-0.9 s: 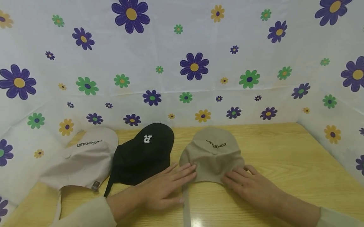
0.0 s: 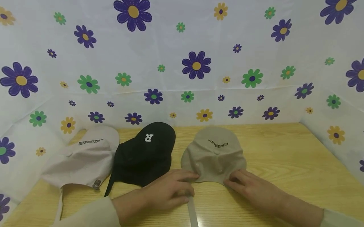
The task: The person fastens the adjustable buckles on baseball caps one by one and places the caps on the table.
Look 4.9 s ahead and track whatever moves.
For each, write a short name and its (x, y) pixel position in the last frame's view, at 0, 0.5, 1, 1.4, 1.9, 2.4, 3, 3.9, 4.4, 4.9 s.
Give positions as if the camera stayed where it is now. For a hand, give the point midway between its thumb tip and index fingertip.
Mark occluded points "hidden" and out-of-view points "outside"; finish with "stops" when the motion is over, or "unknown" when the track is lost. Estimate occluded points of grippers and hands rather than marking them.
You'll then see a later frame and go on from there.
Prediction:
left hand: (185, 192) (185, 192) (184, 191) (185, 189) (185, 183) (186, 181) (189, 179) stops
right hand: (223, 181) (220, 183) (220, 186) (219, 183) (219, 181) (219, 178) (213, 174) (209, 176) stops

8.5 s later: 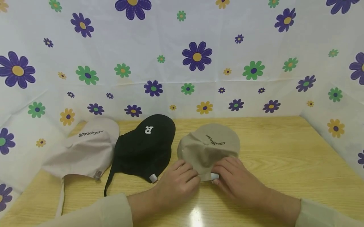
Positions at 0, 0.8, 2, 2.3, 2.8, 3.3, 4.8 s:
left hand: (191, 175) (192, 176) (191, 177) (191, 177) (191, 177) (195, 178) (196, 181)
right hand: (205, 172) (206, 173) (206, 177) (205, 177) (203, 178) (202, 177) (202, 180)

